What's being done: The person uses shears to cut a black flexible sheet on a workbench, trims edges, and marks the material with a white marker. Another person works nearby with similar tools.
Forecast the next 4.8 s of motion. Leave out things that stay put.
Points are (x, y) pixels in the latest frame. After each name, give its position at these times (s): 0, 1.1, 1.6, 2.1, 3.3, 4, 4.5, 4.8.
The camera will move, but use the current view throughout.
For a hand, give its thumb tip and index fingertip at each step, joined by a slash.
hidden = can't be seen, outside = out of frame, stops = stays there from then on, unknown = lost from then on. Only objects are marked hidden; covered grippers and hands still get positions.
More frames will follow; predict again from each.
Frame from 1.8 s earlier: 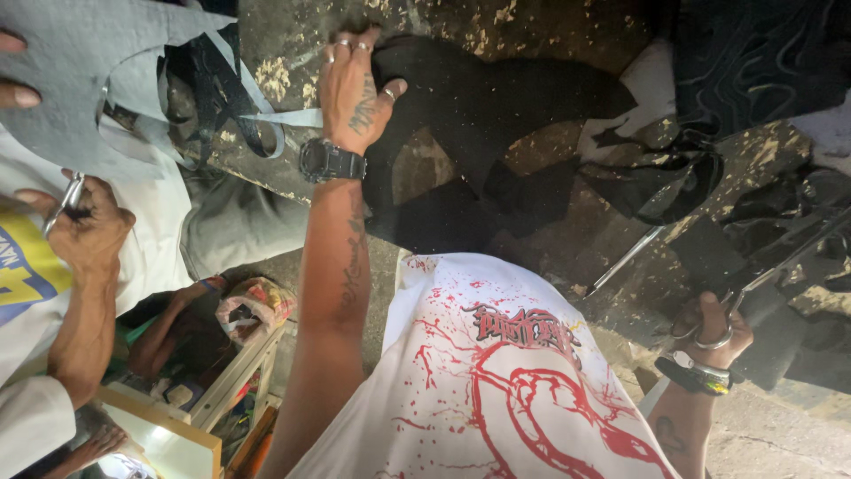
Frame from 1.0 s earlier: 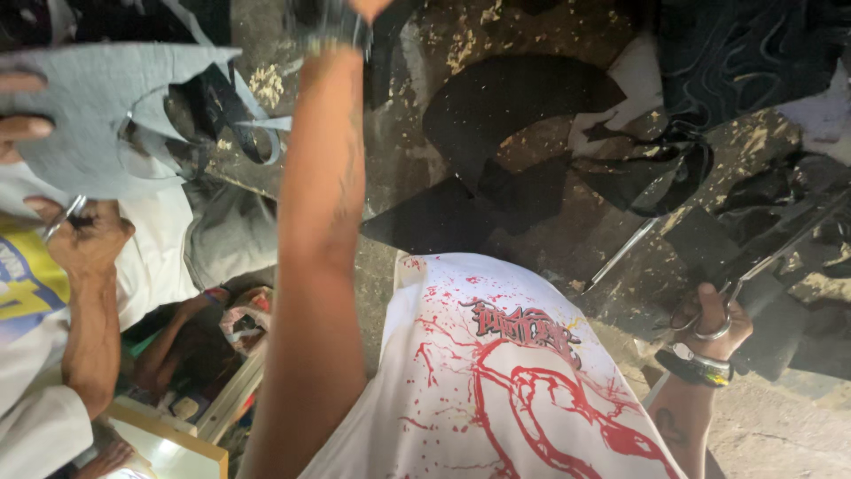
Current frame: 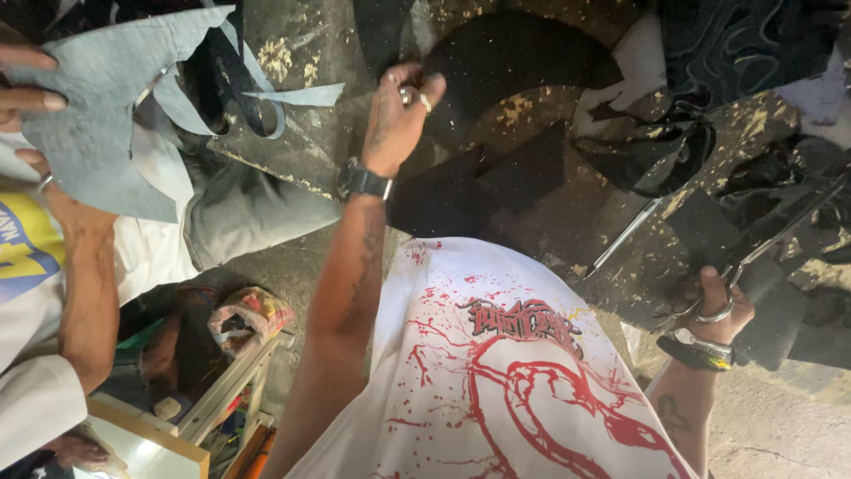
large metal shears: (745, 263) (747, 230) (731, 210) (717, 222) (736, 215) (720, 212) (704, 211) (703, 212)
crescent-shaped black sheet piece: (505, 56) (468, 84) (463, 97) (458, 112) hidden (484, 145) stops
long black sheet piece: hidden hidden hidden hidden (583, 159) (607, 157) (632, 160) (624, 160)
left hand: (444, 77)/(421, 61) (420, 59)/(385, 49) unknown
right hand: (709, 264)/(703, 277) (701, 237)/(690, 252) (675, 242)/(670, 251) (672, 253)/(670, 260) (692, 244)/(688, 249) (673, 247)/(672, 251) (654, 246)/(653, 256) (658, 244)/(654, 254)

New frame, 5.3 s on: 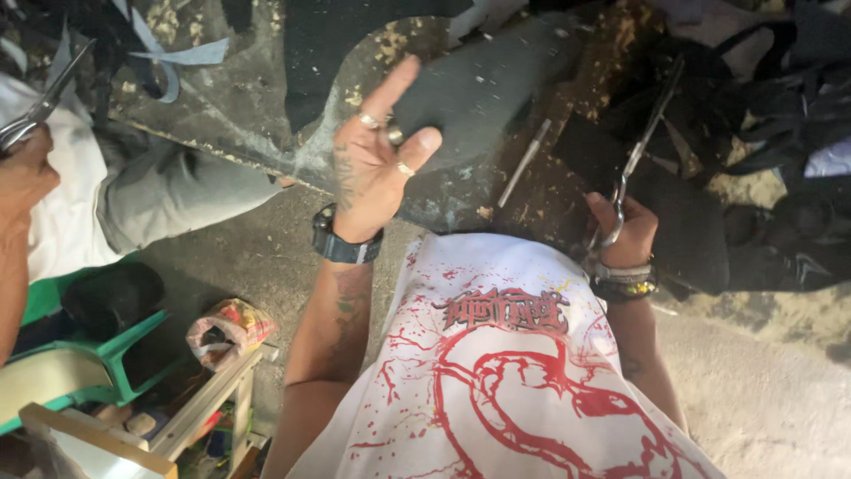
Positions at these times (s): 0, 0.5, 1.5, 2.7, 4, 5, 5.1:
large metal shears: (636, 157) (626, 157) (543, 170) (531, 155) (539, 141) stops
long black sheet piece: (479, 93) (235, 19) (505, 39) (467, 37) (497, 30) (501, 28) (505, 29)
left hand: (423, 135)/(403, 75) (236, 59)/outside (486, 104)/(459, 23) (476, 118)/(417, 28) (497, 122)/(447, 31) (506, 109)/(463, 22) (509, 118)/(467, 32)
right hand: (593, 197)/(595, 211) (581, 199)/(585, 218) (555, 260)/(533, 212) (513, 219)/(538, 218) (511, 213)/(528, 205) stops

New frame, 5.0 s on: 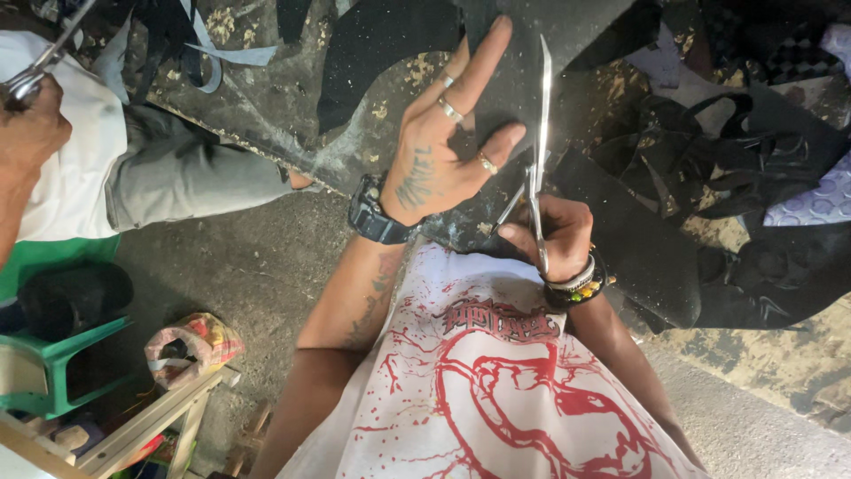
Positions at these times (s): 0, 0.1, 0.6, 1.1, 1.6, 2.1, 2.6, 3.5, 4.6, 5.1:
long black sheet piece: (521, 56) (525, 56) (522, 61) (530, 60) (523, 70) (534, 61) (541, 69) (539, 77) (552, 77) (545, 58)
left hand: (516, 128)/(492, 43) (518, 134)/(495, 50) (516, 141)/(495, 56) (510, 139)/(494, 51) (515, 144)/(501, 57) (519, 139)/(496, 45) (519, 152)/(499, 59) (523, 166)/(507, 70) (529, 147)/(522, 61) (517, 123)/(517, 42)

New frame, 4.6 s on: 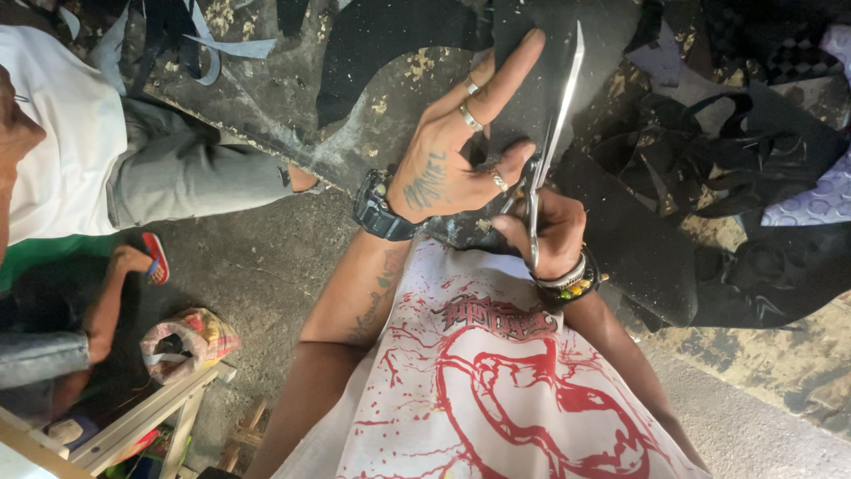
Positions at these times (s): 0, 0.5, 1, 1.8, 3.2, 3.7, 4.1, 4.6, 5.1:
large metal shears: (544, 162) (543, 169) (547, 162) (564, 155) (640, 193) (637, 200) (640, 204) (640, 201) (636, 195)
long black sheet piece: (552, 73) (546, 54) (554, 70) (565, 80) (467, 186) hidden hidden hidden hidden
left hand: (528, 144)/(522, 57) (517, 120)/(517, 37) (526, 144)/(524, 61) (535, 177)/(545, 73) (459, 158)/(465, 151) unknown
right hand: (496, 221)/(517, 227) (500, 222)/(513, 228) (500, 213)/(515, 221) (504, 213)/(516, 193) (595, 222)/(600, 242) (592, 231)/(599, 247) stops

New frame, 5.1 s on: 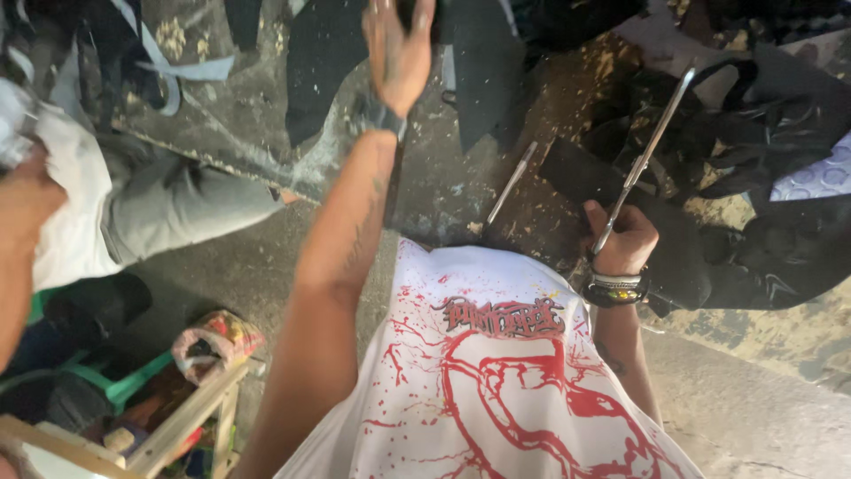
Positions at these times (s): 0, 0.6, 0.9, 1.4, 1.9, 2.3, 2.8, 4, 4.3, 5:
large metal shears: (638, 166) (637, 162) (637, 158) (601, 165) (524, 175) (520, 162) (520, 159) (534, 151) (536, 144) (539, 161)
small black sheet piece: (496, 81) (489, 64) (487, 58) (476, 59) (489, 46) (486, 52) (488, 57) (507, 59) (513, 62) (516, 65)
right hand: (591, 204)/(600, 221) (591, 199)/(599, 216) (591, 198)/(600, 213) (565, 218)/(574, 217) (517, 255)/(518, 226) (502, 241)/(519, 214) (497, 216)/(511, 215) (497, 210)/(509, 209) (496, 210)/(511, 203) (498, 229)/(509, 201)

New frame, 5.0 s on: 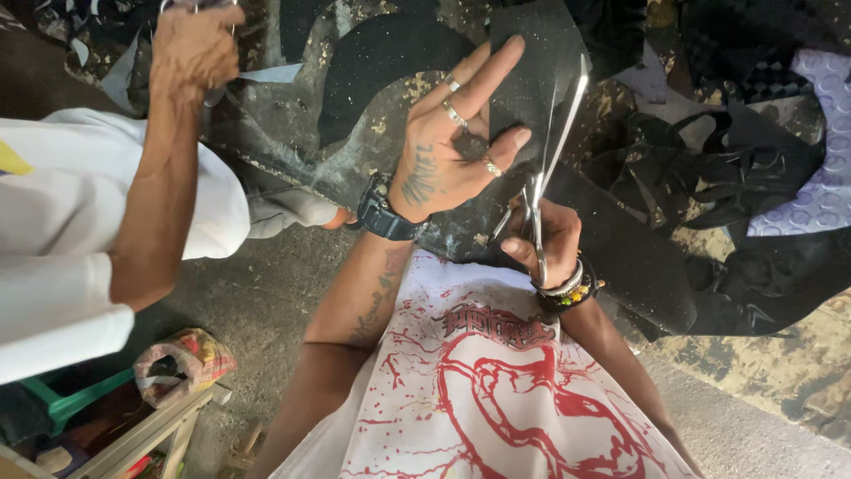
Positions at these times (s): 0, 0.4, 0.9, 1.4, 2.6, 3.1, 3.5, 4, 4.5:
large metal shears: (543, 184) (546, 175) (546, 173) (553, 193) (565, 230) (600, 225) (594, 232) stops
small black sheet piece: (539, 77) (544, 86) (543, 96) (505, 134) (492, 172) hidden hidden hidden hidden
black sheet scraps: hidden hidden hidden hidden hidden (520, 140) (520, 140) (514, 148) (496, 169)
left hand: (517, 134)/(511, 57) (524, 156)/(522, 79) (528, 169)/(526, 86) (500, 148)/(500, 109) (486, 185)/(516, 168) unknown
right hand: (501, 242)/(512, 221) (504, 234)/(515, 219) (500, 220)/(508, 218) (531, 260)/(532, 253) (539, 270)/(550, 275) (567, 261)/(575, 271) (560, 265)/(568, 277) stops

